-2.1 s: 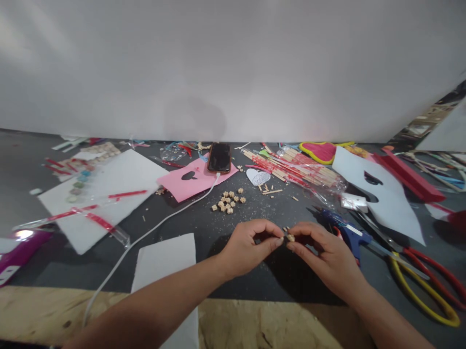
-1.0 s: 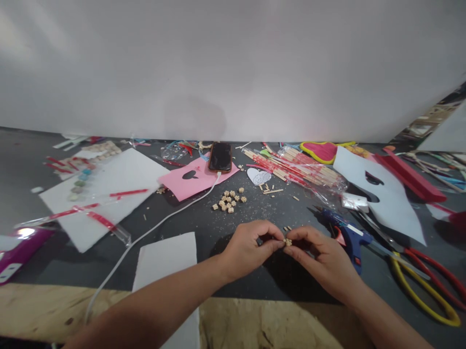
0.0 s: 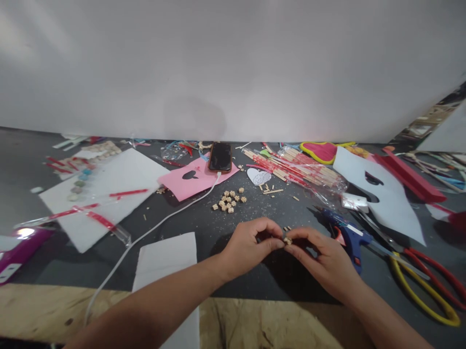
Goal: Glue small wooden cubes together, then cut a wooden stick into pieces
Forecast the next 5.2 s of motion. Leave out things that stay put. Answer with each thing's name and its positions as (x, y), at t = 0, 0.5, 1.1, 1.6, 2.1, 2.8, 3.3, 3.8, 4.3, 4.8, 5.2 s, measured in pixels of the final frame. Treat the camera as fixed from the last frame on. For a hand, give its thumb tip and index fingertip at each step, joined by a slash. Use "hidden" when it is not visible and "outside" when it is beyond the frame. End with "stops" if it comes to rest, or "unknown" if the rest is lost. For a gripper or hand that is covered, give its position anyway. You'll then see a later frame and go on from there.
small glued wooden cube: (287, 240) (290, 243) (289, 243) (289, 240) (288, 241) (288, 242) (288, 241) (287, 242) (283, 231) (280, 225) (275, 221)
left hand: (283, 242)/(283, 239) (295, 246)/(289, 244) (285, 244)/(286, 246) (289, 245)/(286, 242) (289, 242)/(286, 243) (290, 243)/(286, 243) (290, 242)/(285, 244) (289, 243)/(285, 244) (281, 229)/(283, 233) (279, 223)/(279, 228) (275, 219)/(275, 225)
right hand: (289, 245)/(286, 240) (291, 247)/(286, 241) (291, 248)/(285, 242) (292, 246)/(288, 240) (291, 244)/(286, 241) (291, 245)/(285, 242) (291, 246)/(286, 239) (290, 246)/(285, 238) (285, 250)/(279, 239) (329, 223)/(326, 234) (346, 219)/(351, 246)

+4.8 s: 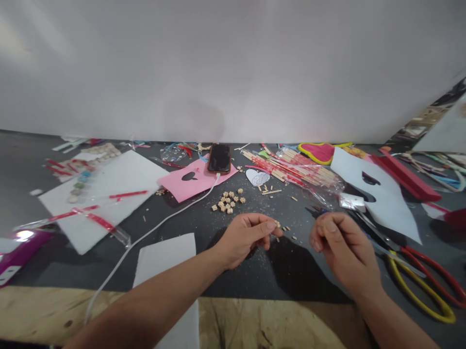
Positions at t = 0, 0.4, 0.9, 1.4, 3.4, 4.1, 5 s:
small glued wooden cube: (277, 225) (273, 221) (269, 216) (271, 219) (273, 223) (282, 234) (285, 236)
left hand: (277, 223)/(277, 228) (272, 218)/(273, 225) (268, 214)/(269, 221) (271, 217)/(271, 222) (273, 221)/(272, 227) (281, 238)/(280, 238) (283, 235)/(280, 239)
right hand: (325, 222)/(323, 233) (342, 218)/(347, 245) (337, 220)/(331, 221) (302, 239)/(299, 244) unknown

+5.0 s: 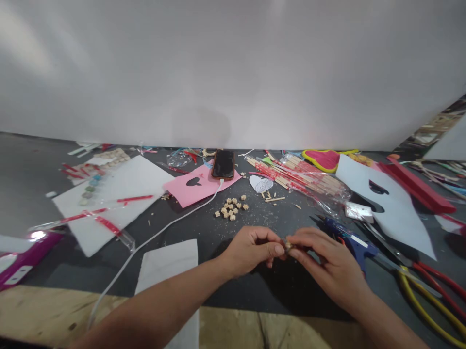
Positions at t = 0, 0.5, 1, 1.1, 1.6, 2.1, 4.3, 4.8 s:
small glued wooden cube: (288, 246) hidden hidden hidden hidden hidden (283, 244) (279, 241)
blue hot glue gun: (353, 242) (353, 242) (353, 242) (353, 242) (353, 242) (353, 242) hidden (391, 257)
left hand: (286, 246)/(282, 249) (275, 241)/(280, 236) (275, 242)/(280, 235) (275, 241)/(279, 235) (277, 240)/(279, 235) (287, 243)/(283, 245) (283, 244)/(282, 239) (283, 244)/(279, 239)
right hand: (295, 248)/(288, 241) (296, 233)/(289, 229) (290, 230)/(285, 224) (294, 230)/(288, 224) (292, 237)/(287, 237) (289, 245)/(278, 242) unknown

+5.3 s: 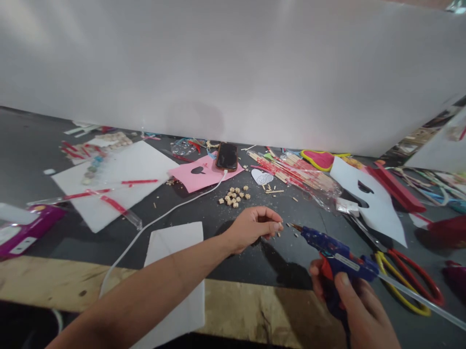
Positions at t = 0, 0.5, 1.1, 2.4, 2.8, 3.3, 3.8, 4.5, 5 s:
blue hot glue gun: (336, 255) (328, 255) (328, 255) (342, 233) (344, 228) stops
left hand: (284, 226)/(280, 222) (284, 226)/(281, 222) (284, 226)/(281, 223) (278, 217)/(276, 214) (278, 218)/(276, 216) (281, 222)/(280, 221) (281, 228)/(283, 228) (281, 229)/(280, 229) (286, 223)/(281, 226)
right hand: (333, 272)/(317, 269) (323, 270)/(311, 280) (321, 270)/(312, 287) (349, 235)/(361, 262) (291, 223)/(284, 215) (285, 226)/(281, 220) (286, 232)/(283, 227) (288, 230)/(282, 225) (290, 228)/(285, 225)

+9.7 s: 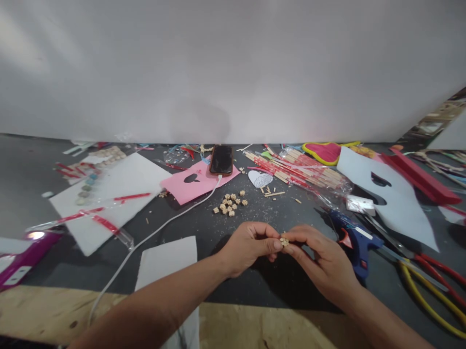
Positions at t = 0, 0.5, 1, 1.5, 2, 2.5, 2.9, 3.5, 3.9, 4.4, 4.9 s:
right hand: (288, 245)/(281, 242) (290, 243)/(284, 240) (288, 244)/(282, 242) (289, 242)/(283, 239) (288, 244)/(281, 241) (287, 245)/(281, 242) (290, 240)/(282, 236) (291, 240)/(277, 230) (290, 244)/(278, 234) (290, 244)/(276, 233) (287, 245)/(285, 237)

